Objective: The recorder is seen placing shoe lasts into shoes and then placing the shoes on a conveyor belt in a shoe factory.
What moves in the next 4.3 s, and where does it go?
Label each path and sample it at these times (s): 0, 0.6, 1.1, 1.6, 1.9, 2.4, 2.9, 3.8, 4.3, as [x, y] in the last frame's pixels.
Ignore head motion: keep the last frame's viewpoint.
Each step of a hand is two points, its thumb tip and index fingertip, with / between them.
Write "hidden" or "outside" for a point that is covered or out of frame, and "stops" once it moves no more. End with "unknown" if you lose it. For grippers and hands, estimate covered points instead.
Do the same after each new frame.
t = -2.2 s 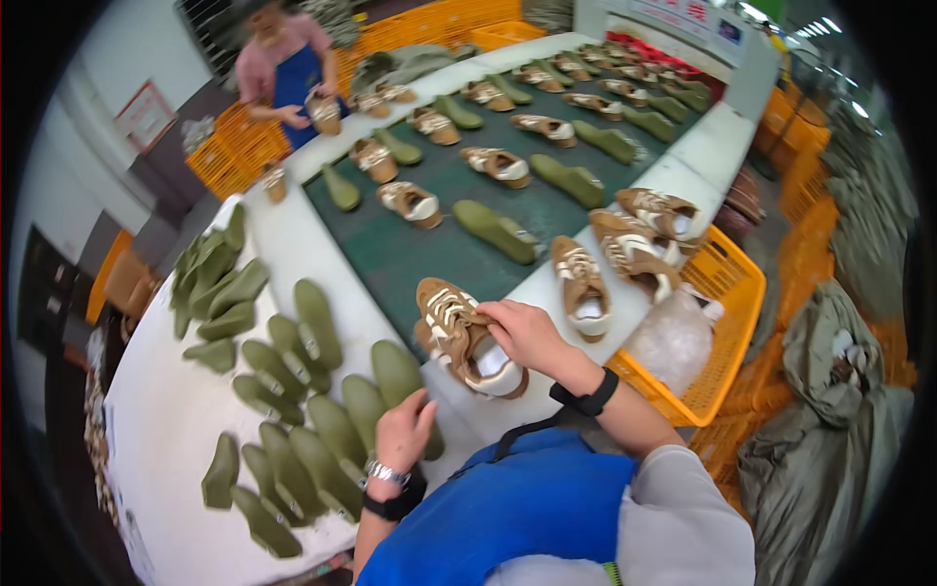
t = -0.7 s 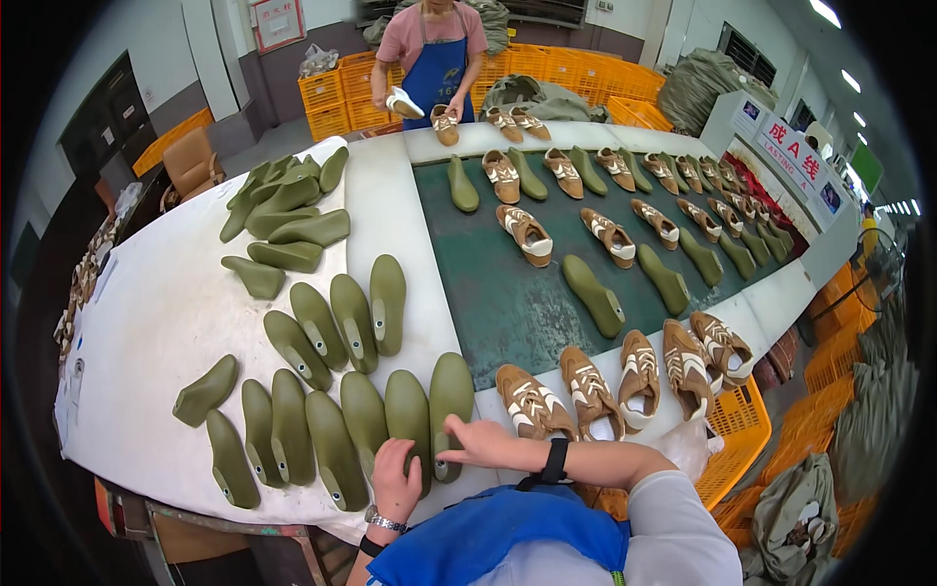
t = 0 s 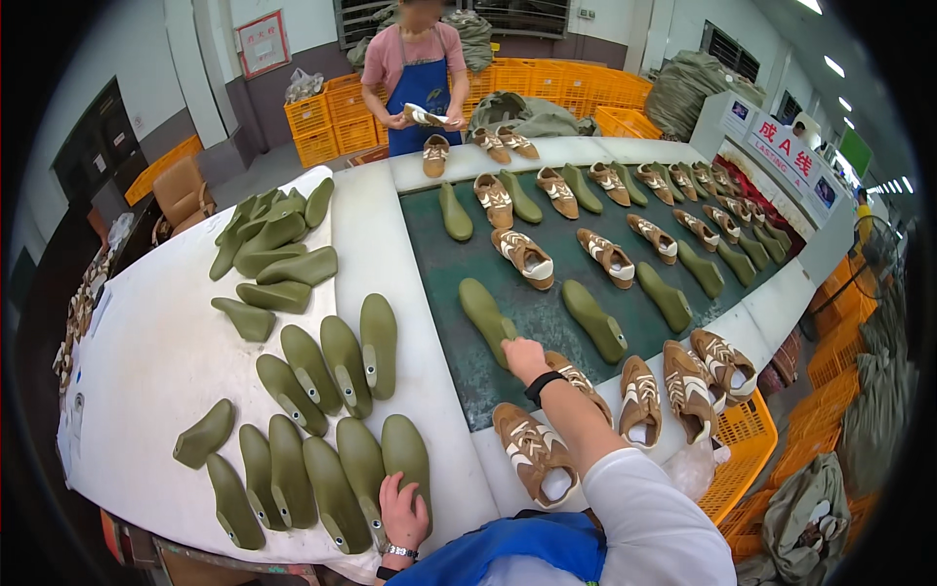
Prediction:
green shoe last: [488, 319] [502, 310] [531, 312] stops
brown and white sneaker: [580, 385] [580, 385] [614, 435] [613, 454] [607, 451] [593, 445] [529, 413] [481, 276] [481, 276]
brown and white sneaker: hidden hidden hidden [374, 262] [374, 262] [374, 262] [374, 262] [374, 262] [391, 278]
left hand: [417, 499]/[415, 488] [416, 497]/[412, 485] [470, 498]/[475, 472] unknown
right hand: [508, 352]/[508, 348] [516, 354]/[514, 347] [587, 469]/[584, 463] [577, 494]/[583, 482] [575, 495]/[579, 483] [582, 490]/[589, 478] [545, 441]/[549, 418] [420, 290]/[420, 288] [408, 296]/[407, 296]

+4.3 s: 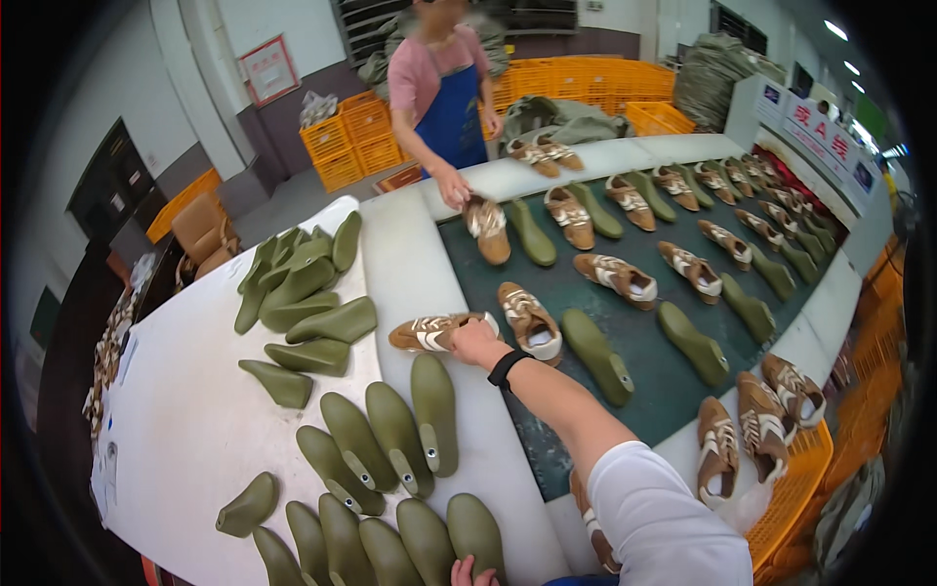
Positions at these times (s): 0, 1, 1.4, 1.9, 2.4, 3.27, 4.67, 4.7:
green shoe last: [476, 538] [476, 538] [476, 538] [476, 538] [476, 538] [571, 507] [565, 504] [564, 504]
green shoe last: [426, 539] [426, 539] [428, 540] [432, 540] [435, 541] [535, 533] stops
brown and white sneaker: [591, 520] [587, 522] [647, 494] [658, 503] [677, 519] stops
brown and white sneaker: [439, 333] [669, 517] [708, 481] stops
brown and white sneaker: [716, 450] [716, 450] [733, 441] stops
left hand: [493, 581]/[490, 571] [571, 562]/[567, 532] [632, 540]/[633, 501] [465, 567]/[443, 550] [460, 576]/[425, 553] [553, 585]/[526, 537] [545, 583]/[525, 548] [546, 584]/[524, 548]
right hand: [460, 350]/[458, 349] [684, 517]/[688, 506] [723, 494]/[720, 490] [670, 542]/[666, 533] outside/[527, 581] [561, 551]/[551, 526] stops

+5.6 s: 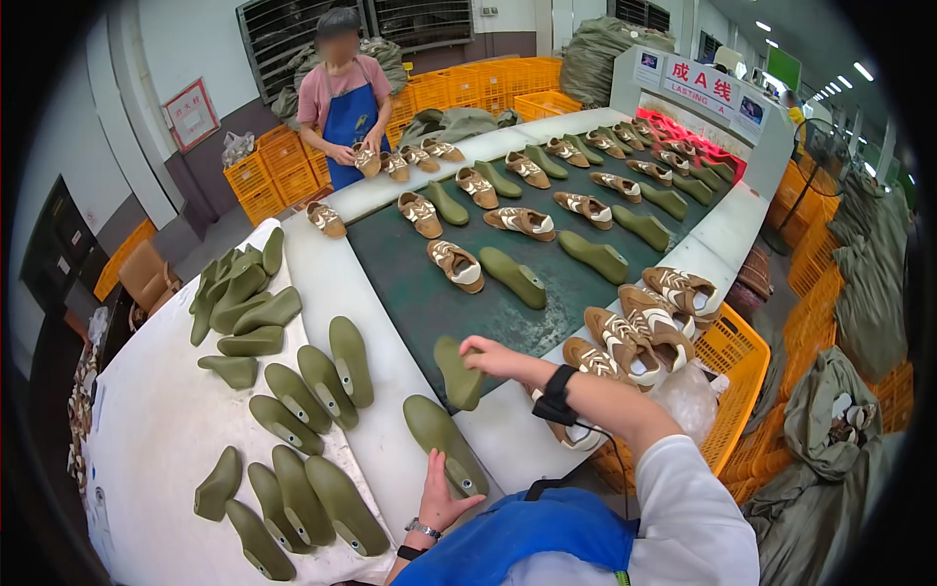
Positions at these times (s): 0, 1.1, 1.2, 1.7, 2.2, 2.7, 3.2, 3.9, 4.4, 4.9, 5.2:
green shoe last: [458, 372] [468, 334] stops
green shoe last: [444, 444] [447, 441] [447, 441] [442, 445] [442, 445] [442, 445] [442, 447] [440, 441] [471, 416] [475, 413] [479, 411]
green shoe last: [346, 502] [346, 502] [346, 502] [346, 502] [346, 502] [346, 502] [346, 502] [364, 498] [459, 443] stops
green shoe last: [300, 494] [300, 494] [300, 494] [300, 494] [300, 494] [300, 494] [293, 491] [325, 495] [414, 449] stops
green shoe last: [275, 505] [275, 505] [275, 505] [275, 505] [275, 505] [275, 505] [275, 505] [275, 505] [275, 505] [314, 498] [373, 481]
brown and white sneaker: [564, 418] [566, 400] [565, 402] [558, 362] [445, 372] [400, 289] stops
left hand: [484, 499]/[442, 454] [472, 502]/[435, 454] [470, 500]/[436, 453] [456, 490]/[436, 452] [466, 494]/[441, 459] [447, 518]/[424, 496] [333, 529]/[300, 520] [357, 526]/[326, 519] [435, 507]/[405, 481] [334, 519]/[302, 503] [404, 500]/[374, 477]
right hand: [462, 361]/[456, 351] [574, 463]/[571, 451] [572, 455]/[570, 446] [621, 353]/[609, 356] [459, 384]/[458, 375] [424, 330]/[407, 313] [421, 452]/[406, 440] [432, 460]/[422, 444] [457, 435]/[458, 417] [470, 432]/[467, 424] [470, 428]/[468, 421]

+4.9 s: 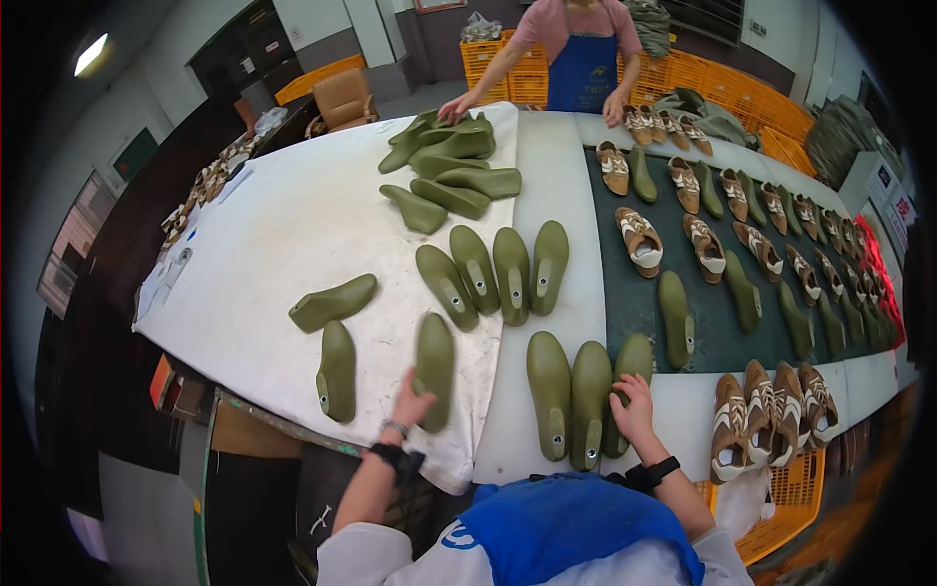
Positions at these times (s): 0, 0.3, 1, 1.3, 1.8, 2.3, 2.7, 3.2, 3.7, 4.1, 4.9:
green shoe last: [630, 384] [633, 385] [636, 386] [646, 392] [653, 392] [655, 394] [651, 391] [651, 388] [656, 387] [654, 389] [663, 403]
green shoe last: [433, 369] [512, 388] [538, 373] stops
green shoe last: [337, 371] [337, 371] [449, 385] [497, 372] stops
green shoe last: [332, 302] [332, 302] [332, 302] [332, 302] [377, 332] [444, 374] [463, 386] stops
left hand: [432, 397]/[411, 365] [519, 421]/[502, 383] [456, 429]/[438, 393] [463, 393]/[459, 365] [328, 316]/[322, 311] [439, 392]/[426, 401] [458, 274]/[437, 273] [483, 283]/[469, 259] [536, 442]/[555, 411] [589, 427]/[593, 390] [590, 420]/[592, 394]
right hand: [614, 397]/[616, 389] [617, 395]/[619, 387] [623, 396]/[624, 389] [632, 401]/[635, 394] [625, 398]/[626, 393] [635, 402]/[639, 396] [632, 399]/[637, 392] [628, 397]/[632, 391] [623, 391]/[626, 384] [617, 399]/[617, 393] [622, 424]/[621, 417]

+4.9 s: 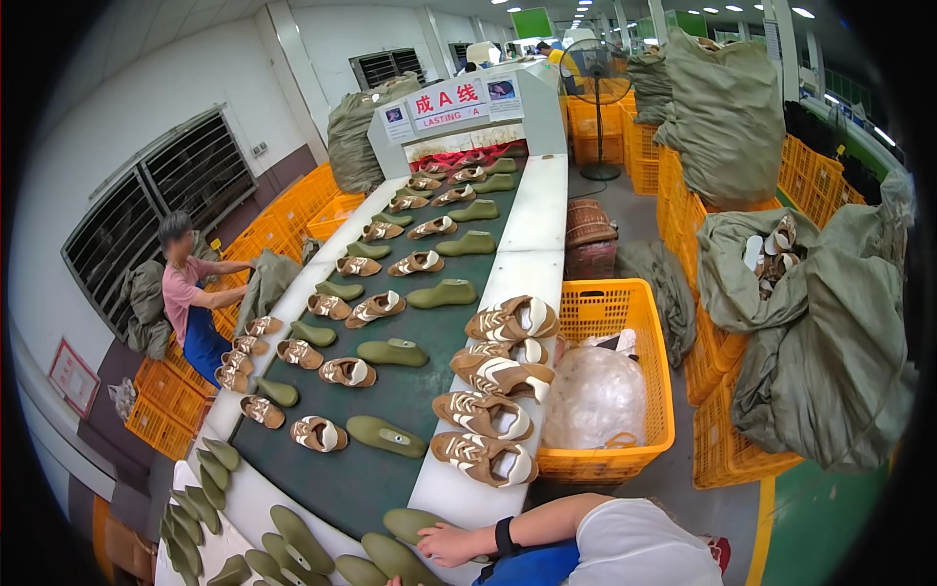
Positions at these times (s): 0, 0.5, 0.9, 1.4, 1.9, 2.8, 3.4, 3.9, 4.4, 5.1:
green shoe last: [422, 529] [422, 531] [421, 530] [421, 528] [411, 533] [349, 494] stops
brown and white sneaker: [483, 457] [483, 457] [483, 457] [483, 457] [483, 457] [483, 457] [462, 477] [433, 582] [436, 562] [317, 480]
left hand: outside/[397, 579] outside/[398, 580] [422, 585]/[399, 579] [424, 585]/[400, 578] [433, 581]/[407, 575] outside/[401, 582] outside/[398, 579] outside outside/[357, 577] [432, 583]/[405, 578]
right hand: [438, 560]/[433, 557] [439, 561]/[433, 557] [440, 561]/[433, 557] [442, 560]/[434, 555] [478, 556]/[442, 540] [413, 515]/[413, 510] [485, 506]/[484, 494] [470, 549]/[462, 555] [465, 534]/[445, 535] [320, 493]/[306, 484]

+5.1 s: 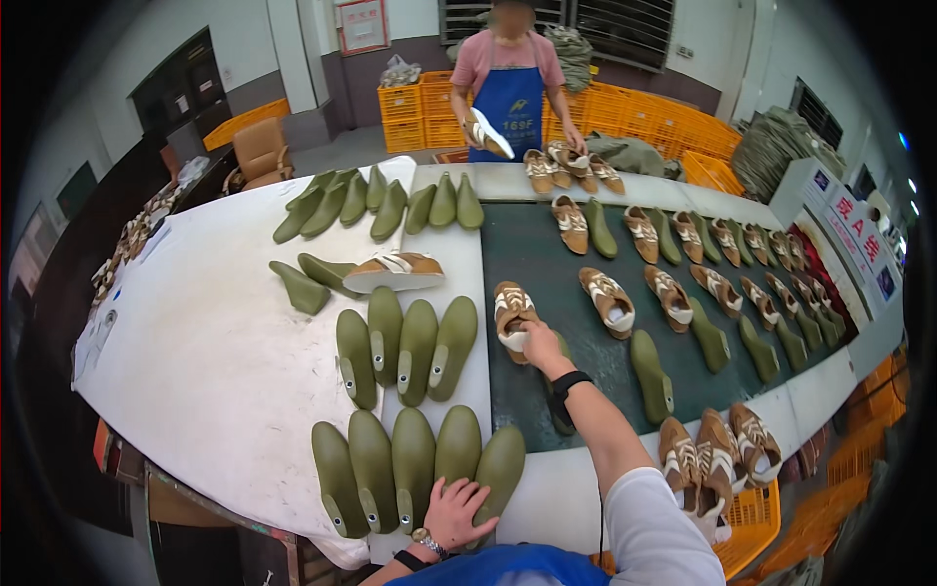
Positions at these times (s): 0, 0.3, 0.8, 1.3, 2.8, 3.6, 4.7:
brown and white sneaker: [514, 319] [529, 296] stops
brown and white sneaker: [394, 272] [394, 272] [406, 276] [583, 428] [586, 478] stops
brown and white sneaker: [679, 461] [679, 461] [679, 461] [679, 461] [679, 461] [643, 479] [634, 478]
brown and white sneaker: [716, 463] [716, 463] [716, 463] [716, 463] [713, 457] [668, 452] [667, 454]
left hand: [495, 518]/[487, 491] [497, 522]/[488, 493] [501, 521]/[494, 494] [495, 503]/[488, 479] [470, 495]/[469, 472] [489, 500]/[483, 477] [497, 501]/[486, 478]
right hand: [521, 345]/[520, 324] [467, 296]/[458, 277] [438, 284]/[446, 271] [598, 438]/[609, 445] [688, 488]/[705, 472] [656, 500]/[665, 466] [651, 502]/[661, 466]

